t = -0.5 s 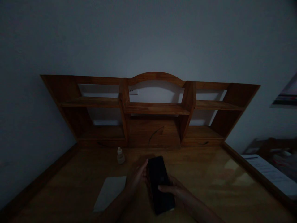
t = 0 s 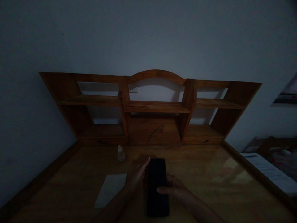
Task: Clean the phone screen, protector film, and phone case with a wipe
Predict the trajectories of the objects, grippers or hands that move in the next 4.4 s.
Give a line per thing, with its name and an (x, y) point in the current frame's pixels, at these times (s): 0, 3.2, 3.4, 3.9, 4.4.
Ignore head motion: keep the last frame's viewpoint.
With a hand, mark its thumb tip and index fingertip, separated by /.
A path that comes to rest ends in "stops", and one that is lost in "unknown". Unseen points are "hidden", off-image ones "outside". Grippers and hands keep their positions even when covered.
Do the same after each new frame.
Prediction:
black smartphone: (158, 187) (159, 188) (159, 188) (161, 188) (164, 174)
clear phone case: (158, 188) (159, 189) (159, 189) (161, 188) (164, 174)
right hand: (159, 192)/(154, 182) (161, 182)/(161, 171) (161, 183)/(160, 171) (163, 181)/(159, 168) (167, 171)/(165, 162)

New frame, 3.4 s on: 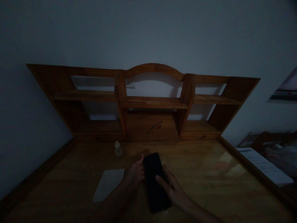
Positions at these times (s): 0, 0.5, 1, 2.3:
black smartphone: (156, 182) (158, 181) (161, 168) (168, 182)
clear phone case: (156, 183) (158, 182) (161, 169) (166, 182)
left hand: (144, 155)/(150, 163) (146, 154)/(151, 162) (157, 168)/(162, 165) (161, 215)/(172, 185)
right hand: (158, 177)/(157, 166) (160, 175)/(156, 162) (164, 165)/(162, 157) (174, 154)/(175, 162)

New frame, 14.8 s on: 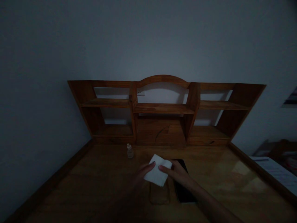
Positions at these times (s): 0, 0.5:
white wipe: (158, 170) (168, 163)
left hand: (155, 161)/(157, 166) (154, 172)/(155, 160)
right hand: (160, 167)/(159, 167) (175, 167)/(168, 160)

